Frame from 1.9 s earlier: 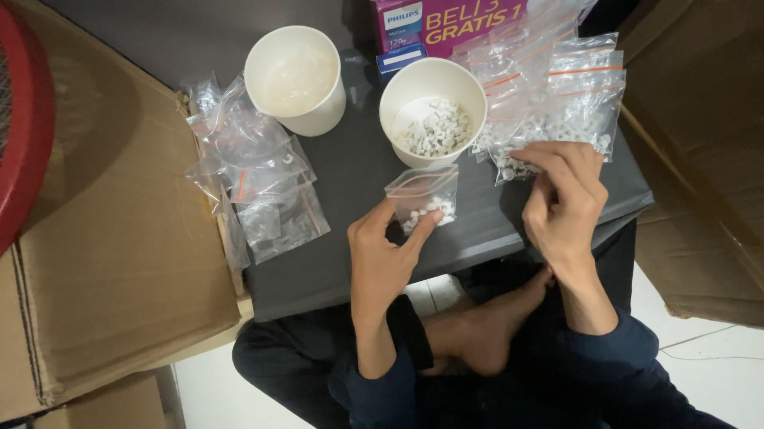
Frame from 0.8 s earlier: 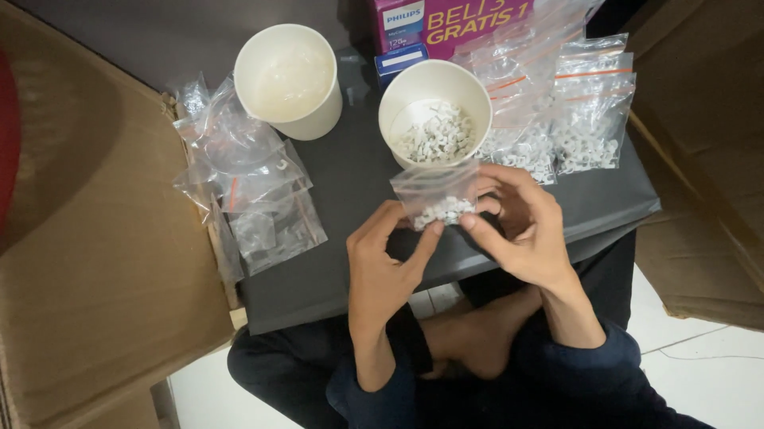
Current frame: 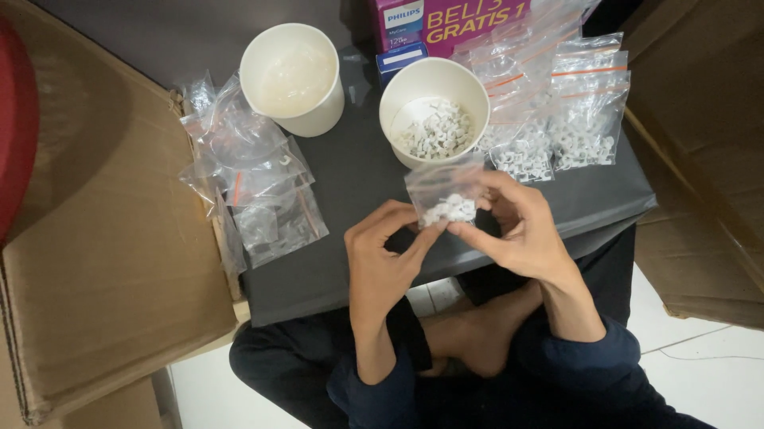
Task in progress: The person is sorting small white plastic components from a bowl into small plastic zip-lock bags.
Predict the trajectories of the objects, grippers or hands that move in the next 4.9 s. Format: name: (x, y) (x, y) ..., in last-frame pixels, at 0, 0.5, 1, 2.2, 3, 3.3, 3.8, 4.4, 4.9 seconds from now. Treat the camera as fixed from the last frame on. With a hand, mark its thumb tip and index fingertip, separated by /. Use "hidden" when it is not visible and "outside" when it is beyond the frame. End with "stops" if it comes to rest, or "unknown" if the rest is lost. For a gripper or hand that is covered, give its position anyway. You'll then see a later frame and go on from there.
zip-lock bag filled with white clips: (446, 195) (434, 195) (434, 205) (426, 200) (433, 199) (437, 203) (480, 190) (574, 146) (577, 147)
left hand: (437, 218)/(435, 219) (430, 208)/(434, 203) (443, 217)/(441, 212) (443, 216)/(430, 188) (440, 219)/(437, 202) (443, 218)/(439, 197) (452, 221)/(442, 197) (432, 222)/(433, 195) (427, 233)/(430, 196)
right hand: (445, 225)/(454, 183) (452, 219)/(456, 173) (450, 218)/(455, 173) (445, 219)/(447, 174) (446, 223)/(446, 178) (451, 217)/(452, 181) (496, 201)/(512, 160) (584, 149)/(622, 107) (591, 185)/(581, 162)

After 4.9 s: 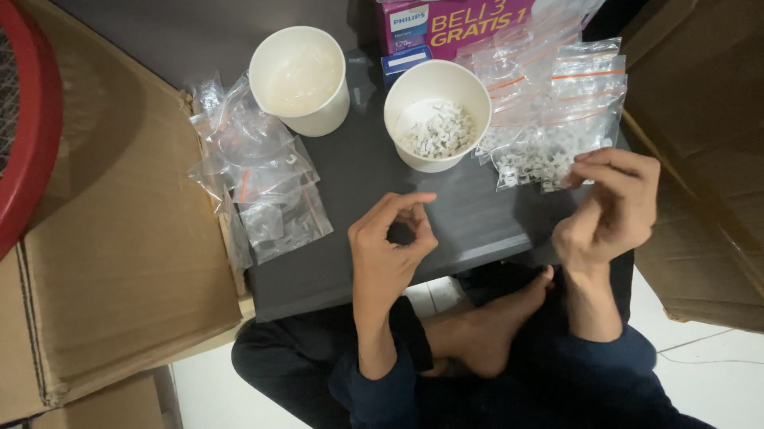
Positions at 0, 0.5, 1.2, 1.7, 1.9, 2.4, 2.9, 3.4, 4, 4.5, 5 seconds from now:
nearly empty clear zip-lock bag: (276, 169) (276, 169) (276, 169) (280, 176) (284, 175) (365, 172) (440, 215) (442, 203) (452, 194) (450, 195) (437, 202)
single white cable clip: (291, 158) (291, 158) hidden hidden hidden (367, 199) (442, 223) (425, 215) (436, 214) (446, 213) (447, 217)
left hand: (431, 233)/(434, 197) (426, 205)/(423, 192) (363, 189)/(310, 162) (349, 189)/(305, 167) (351, 189)/(315, 164) (360, 199)/(354, 224) (435, 227)/(413, 202) (441, 215)/(417, 196) (425, 205)/(418, 189) (426, 212)/(417, 188) (436, 215)/(427, 196)
right hand: (592, 187)/(582, 164) (540, 174)/(504, 174) (507, 181)/(484, 190) (506, 184)/(483, 192) (504, 184)/(481, 193) (499, 185)/(479, 195) (464, 208)/(472, 152) (471, 197)/(488, 204) (485, 179)/(478, 191) (480, 182)/(475, 191) (471, 210)/(454, 211)

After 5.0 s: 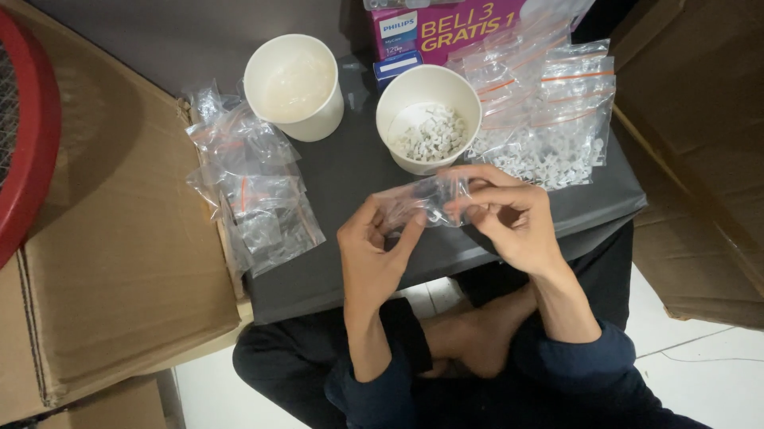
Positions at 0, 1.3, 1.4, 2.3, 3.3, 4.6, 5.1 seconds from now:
nearly empty clear zip-lock bag: (424, 203) (420, 207) (421, 207) (377, 204) (419, 218) (427, 224) (420, 230)
single white cable clip: (434, 217) (433, 214) (435, 214) (441, 200) hidden (432, 190) (432, 190)
left hand: (426, 215)/(416, 196) (433, 221)/(421, 198) (429, 220)/(421, 197) (391, 206)/(374, 177) (431, 220)/(426, 224) (376, 203)/(409, 205) (362, 200)/(379, 199)
right hand: (459, 210)/(443, 211) (447, 218)/(445, 221) (450, 214)/(446, 216) (451, 201)/(449, 195) (446, 214)/(437, 214) (452, 217)/(444, 218) (444, 243)/(447, 215)

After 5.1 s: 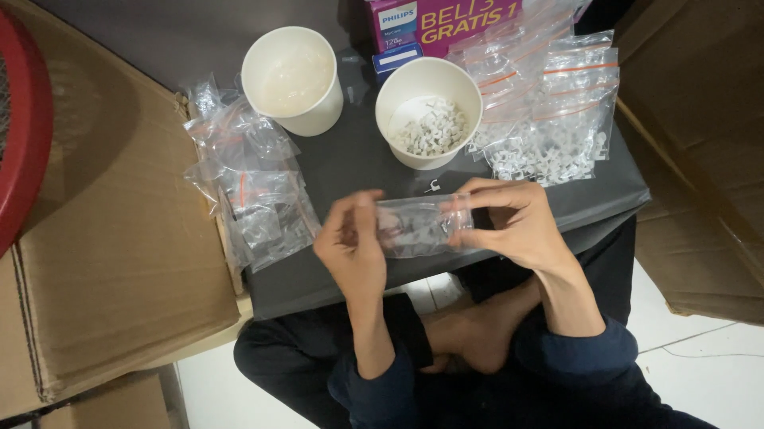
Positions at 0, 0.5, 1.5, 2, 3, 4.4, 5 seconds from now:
nearly empty clear zip-lock bag: (423, 226) (439, 218) (402, 223) (430, 213) (431, 208) (403, 219) (403, 217)
left hand: (364, 196)/(381, 194) (489, 257)/(452, 185) (427, 212)/(416, 205) (461, 234)/(434, 182) (464, 229)/(429, 175) (440, 234)/(402, 187) (443, 230)/(409, 188)
right hand: (447, 239)/(450, 211) (455, 219)/(443, 209) (478, 184)/(449, 195) (440, 241)/(441, 216) (447, 220)/(448, 216) (437, 150)/(402, 116) (423, 145)/(409, 135)

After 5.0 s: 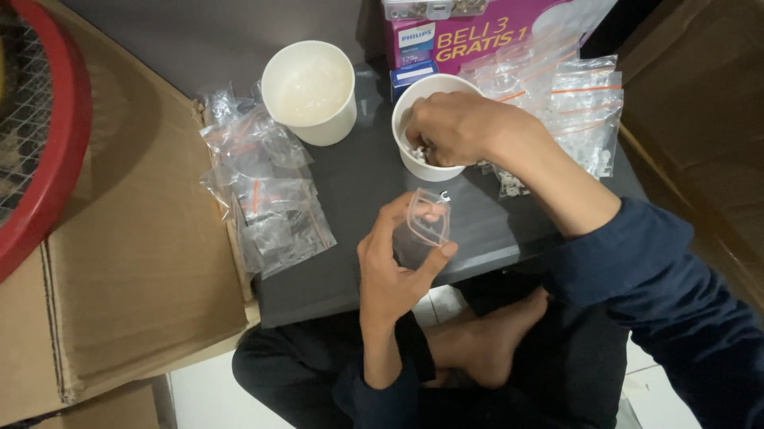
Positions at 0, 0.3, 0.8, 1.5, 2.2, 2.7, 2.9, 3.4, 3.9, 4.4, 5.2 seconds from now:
small bunch of white cable clips: hidden hidden hidden (426, 146) (438, 124) (432, 143) (430, 147) (438, 125) (440, 120) (477, 138) (459, 219)
left hand: (461, 243)/(428, 200) (458, 242)/(428, 201) (461, 242)/(429, 199) (466, 251)/(429, 199) (463, 255)/(428, 199) (465, 249)/(430, 200) (464, 247)/(432, 204) (456, 246)/(428, 212) (455, 244)/(427, 199) (450, 244)/(423, 216) (454, 238)/(420, 197)
right hand: (436, 159)/(422, 150) (435, 155)/(422, 149) (430, 156)/(423, 148) (435, 159)/(428, 156) (455, 128)/(428, 123) (440, 163)/(426, 145) (440, 165)/(424, 147) (447, 141)/(427, 133) (442, 131)/(426, 126) (476, 157)/(471, 135) (452, 223)/(441, 208)

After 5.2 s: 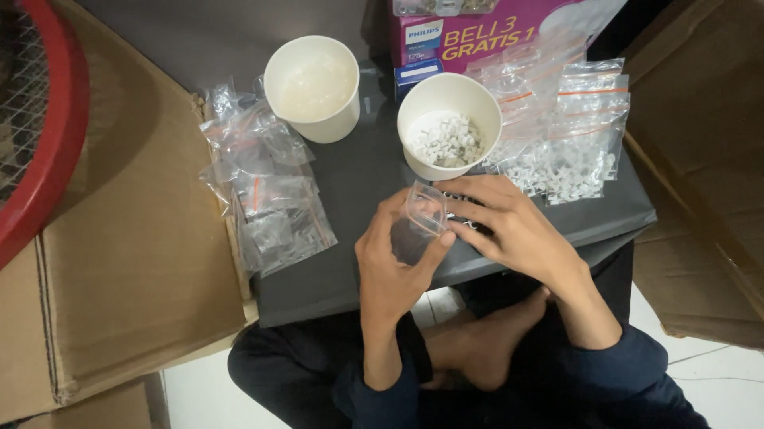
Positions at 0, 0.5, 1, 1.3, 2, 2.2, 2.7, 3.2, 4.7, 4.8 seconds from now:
nearly empty clear zip-lock bag: (421, 220) (425, 218) (431, 219) (431, 220) (436, 219) (442, 219) (451, 226) (453, 230) (440, 231) (440, 230)
small bunch of white cable clips: (461, 212) (468, 213) (472, 213) (471, 216) (479, 214) (481, 207) (480, 209) (477, 209) (479, 200) (474, 202)
left hand: (456, 231)/(422, 189) (461, 230)/(427, 189) (467, 234)/(431, 189) (466, 234)/(429, 191) (472, 235)/(435, 190) (475, 239)/(437, 189) (480, 246)/(454, 188) (483, 252)/(460, 186) (465, 244)/(448, 187) (465, 243)/(448, 181)
right hand: (454, 216)/(443, 202) (456, 221)/(445, 205) (465, 214)/(455, 202) (461, 220)/(453, 206) (468, 216)/(464, 206) (479, 209)/(475, 201) (485, 199)/(479, 194) (481, 227)/(485, 224) (476, 196)/(475, 189) (478, 197)/(474, 194)

